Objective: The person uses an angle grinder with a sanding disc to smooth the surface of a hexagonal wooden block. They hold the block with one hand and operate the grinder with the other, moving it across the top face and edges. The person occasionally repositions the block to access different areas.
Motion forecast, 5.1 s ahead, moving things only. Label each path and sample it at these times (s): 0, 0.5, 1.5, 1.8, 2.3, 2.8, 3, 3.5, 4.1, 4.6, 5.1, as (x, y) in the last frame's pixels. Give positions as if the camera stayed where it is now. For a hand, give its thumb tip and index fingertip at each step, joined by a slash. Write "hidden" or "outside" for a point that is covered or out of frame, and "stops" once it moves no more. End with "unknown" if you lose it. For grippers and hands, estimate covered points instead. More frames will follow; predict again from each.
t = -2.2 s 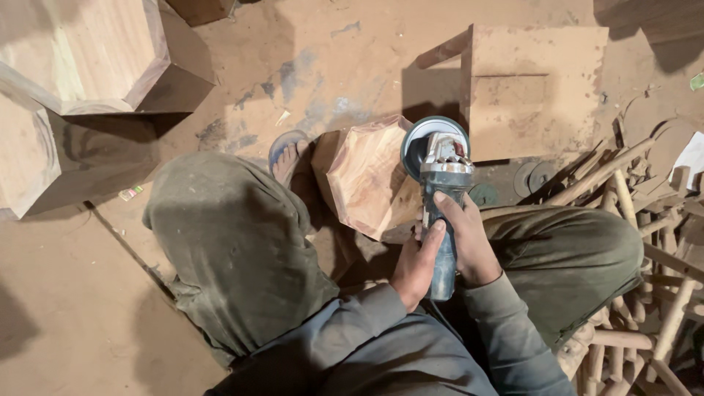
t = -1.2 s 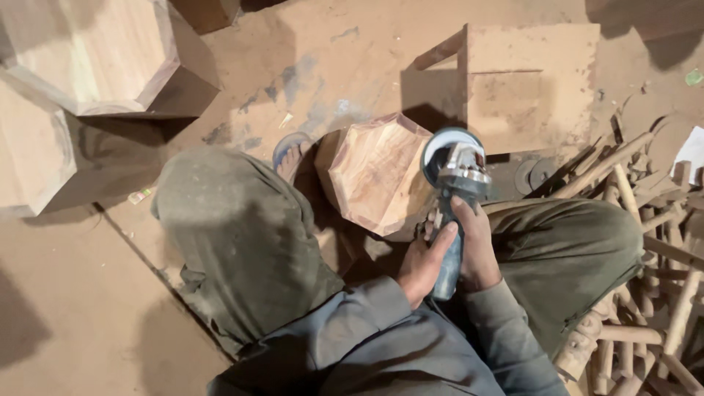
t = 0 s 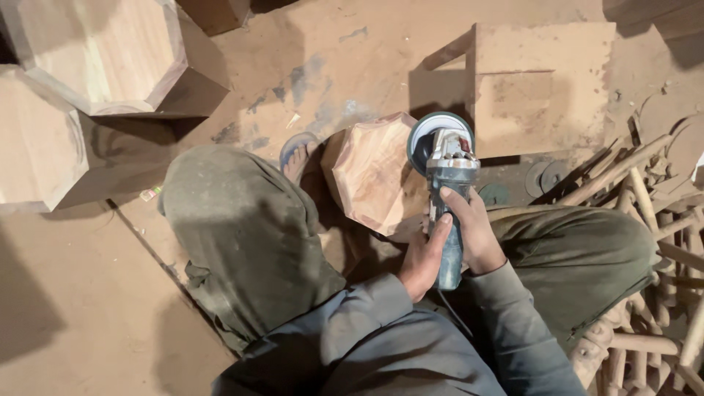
blue angle grinder: (450, 187) (474, 210) (424, 210) (453, 221) (377, 182) (433, 208) (457, 216) (517, 236) (522, 244) (450, 203) (394, 179)
octagonal wooden block: (381, 174) (381, 174) (381, 174) (381, 174) (381, 174) (381, 174) (381, 174) (381, 174) (389, 181) (372, 186) (372, 186)
left hand: (446, 219)/(454, 233) (462, 238)/(464, 233) (416, 239)/(430, 258) (437, 244)/(444, 271) (372, 209)/(396, 212) (423, 234)/(435, 254) (445, 241)/(450, 262) (423, 218)/(449, 186) (381, 123)/(373, 116) (427, 209)/(410, 208) (397, 207)/(402, 209)
right hand: (445, 191)/(437, 192) (468, 211)/(456, 210) (418, 216)/(416, 209) (443, 223)/(437, 220) (373, 186)/(372, 168) (429, 211)/(426, 205) (457, 218)/(450, 210) (523, 235)/(501, 225) (517, 243)/(501, 228) (448, 209)/(440, 196) (384, 183)/(382, 167)

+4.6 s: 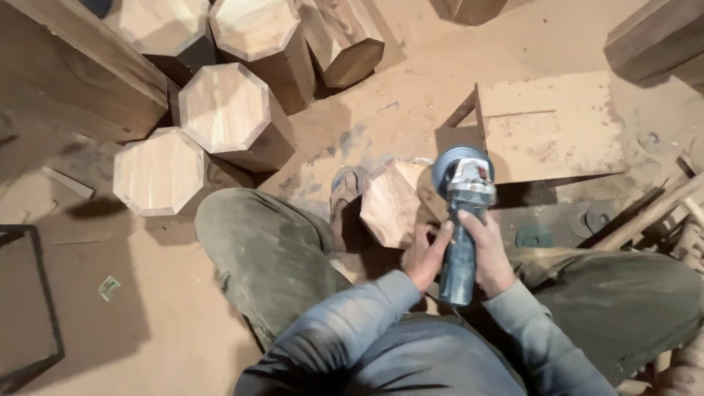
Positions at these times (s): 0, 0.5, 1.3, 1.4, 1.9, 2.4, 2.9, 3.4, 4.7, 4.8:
blue angle grinder: (466, 213) (416, 196) (442, 207) (444, 207) (452, 211) (464, 218) (469, 216) (435, 193) (462, 212) (463, 212)
left hand: (447, 220)/(436, 226) (421, 219)/(430, 229) (445, 234)/(450, 242) (447, 234)/(450, 241) (455, 238)/(457, 243) (467, 244)/(466, 247) (469, 240)/(471, 246) (439, 217)/(446, 225) (464, 239)/(463, 239) (465, 240)/(464, 239)
right hand: (462, 213)/(456, 207) (404, 191)/(405, 184) (433, 207)/(433, 206) (435, 208)/(435, 207) (443, 210)/(442, 209) (458, 216)/(453, 218) (460, 213)/(451, 215) (424, 192)/(425, 192) (455, 211)/(451, 213) (456, 212)/(452, 215)

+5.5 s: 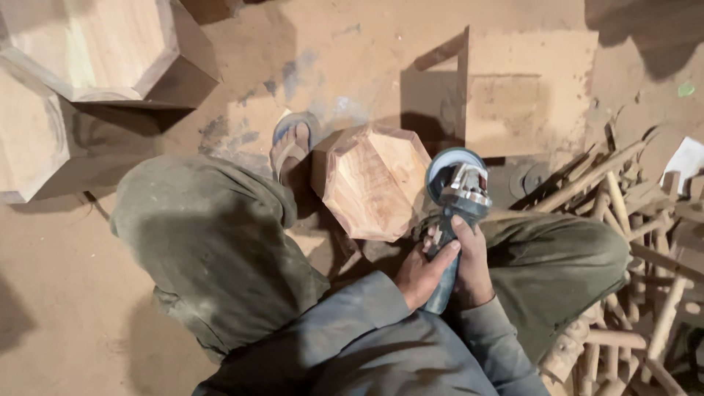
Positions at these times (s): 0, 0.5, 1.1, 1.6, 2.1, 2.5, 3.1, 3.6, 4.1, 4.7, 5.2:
blue angle grinder: (459, 218) (404, 172) (422, 192) (424, 205) (433, 220) (446, 232) (382, 180) (420, 216) (431, 233) (522, 267) (510, 270)
octagonal wooden block: (375, 183) (375, 183) (375, 183) (375, 183) (375, 183) (375, 183) (375, 183) (375, 183) (375, 183) (386, 176) (404, 186)
left hand: (454, 245)/(451, 236) (405, 203)/(405, 203) (421, 222)/(421, 228) (421, 236)/(421, 239) (431, 247)/(434, 261) (440, 256)/(439, 266) (377, 205)/(391, 211) (416, 242)/(411, 238) (423, 256)/(423, 266) (416, 213)/(443, 190) (431, 129)/(417, 119)
right hand: (455, 215)/(441, 216) (402, 172)/(397, 163) (421, 191)/(414, 186) (424, 207)/(417, 202) (431, 222)/(424, 213) (444, 231)/(435, 227) (384, 180)/(379, 168) (422, 216)/(414, 210) (435, 233)/(427, 227) (529, 267)/(509, 251) (515, 270)/(499, 256)

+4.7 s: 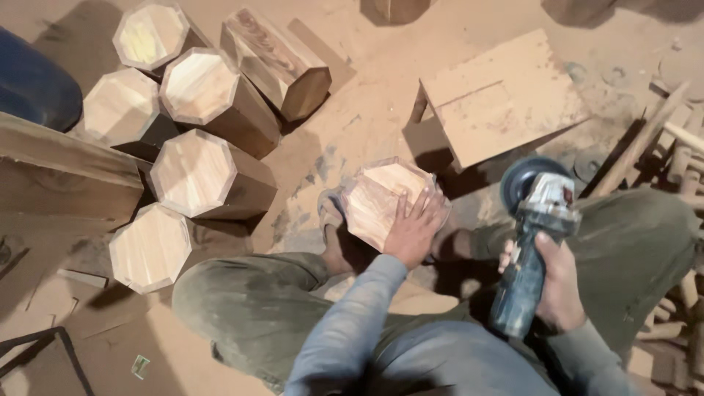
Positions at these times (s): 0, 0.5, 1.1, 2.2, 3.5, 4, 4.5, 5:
blue angle grinder: (537, 238) (539, 248) (456, 219) (410, 199) (422, 197) (406, 199) (424, 196) (441, 200)
octagonal wooden block: (393, 205) (408, 207) (381, 209) (375, 209) stops
left hand: (434, 228)/(449, 201) (406, 157)/(398, 155) (397, 210)/(380, 211) (421, 223)/(441, 237) (431, 221)/(447, 232) (420, 222)/(441, 233) (437, 223)/(455, 232) (451, 227)/(470, 240)
right hand: (539, 234)/(521, 228) (539, 246)/(524, 240) (456, 217)/(444, 220) (401, 203)/(402, 199) (410, 197)/(407, 196) (395, 200)/(396, 200) (414, 198)/(416, 200) (433, 200)/(431, 206)

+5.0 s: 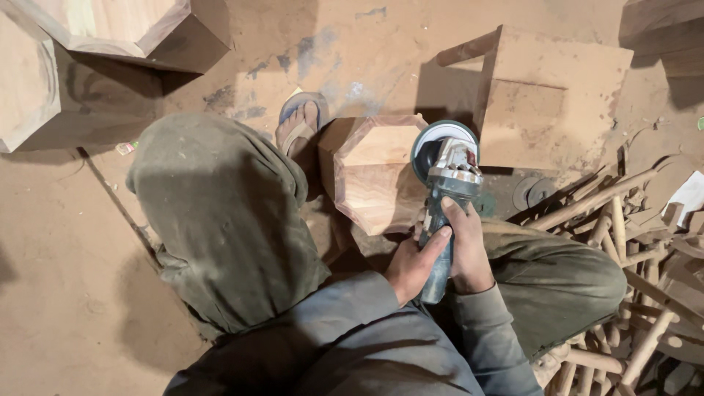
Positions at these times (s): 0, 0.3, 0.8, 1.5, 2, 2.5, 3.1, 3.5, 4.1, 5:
blue angle grinder: (449, 198) (461, 212) (420, 181) (428, 181) (446, 194) (465, 216) (406, 175) (408, 178) (424, 190) (441, 214)
left hand: (444, 233)/(447, 245) (455, 244)/(456, 256) (420, 215)/(423, 226) (423, 216)/(428, 226) (438, 230)/(441, 237) (453, 244)/(452, 254) (399, 210)/(409, 227) (398, 211)/(411, 225) (414, 220)/(421, 230) (428, 242)/(430, 270)
right hand: (448, 200)/(436, 199) (463, 212)/(445, 209) (421, 186)/(409, 179) (425, 183)/(415, 180) (446, 196)/(433, 194) (467, 215)/(448, 210) (406, 179)/(400, 170) (404, 181)/(404, 165) (424, 191)/(417, 184) (442, 217)/(433, 209)

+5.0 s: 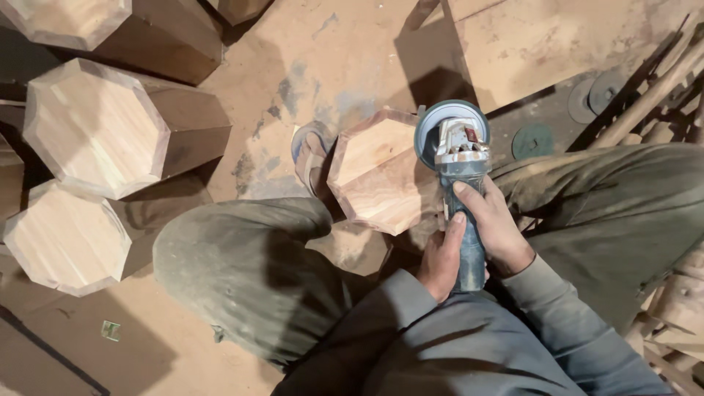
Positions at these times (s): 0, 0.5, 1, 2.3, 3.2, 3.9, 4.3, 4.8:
blue angle grinder: (461, 181) (477, 190) (383, 179) (557, 214) (557, 213) (375, 171) (432, 159) (471, 178)
octagonal wooden block: (382, 172) (382, 172) (382, 172) (382, 172) (396, 162) (378, 171) stops
left hand: (458, 215)/(476, 240) (465, 220)/(477, 246) (379, 207)/(419, 227) (441, 232)/(442, 198) (352, 110)/(335, 106) (384, 195)/(403, 196) (441, 191)/(451, 198) (471, 209)/(476, 214)
right hand: (458, 186)/(451, 180) (472, 194)/(462, 188) (381, 185)/(380, 166) (558, 219)/(537, 204) (559, 214)/(532, 204) (368, 175)/(366, 163) (428, 161)/(420, 157) (467, 179)/(456, 177)

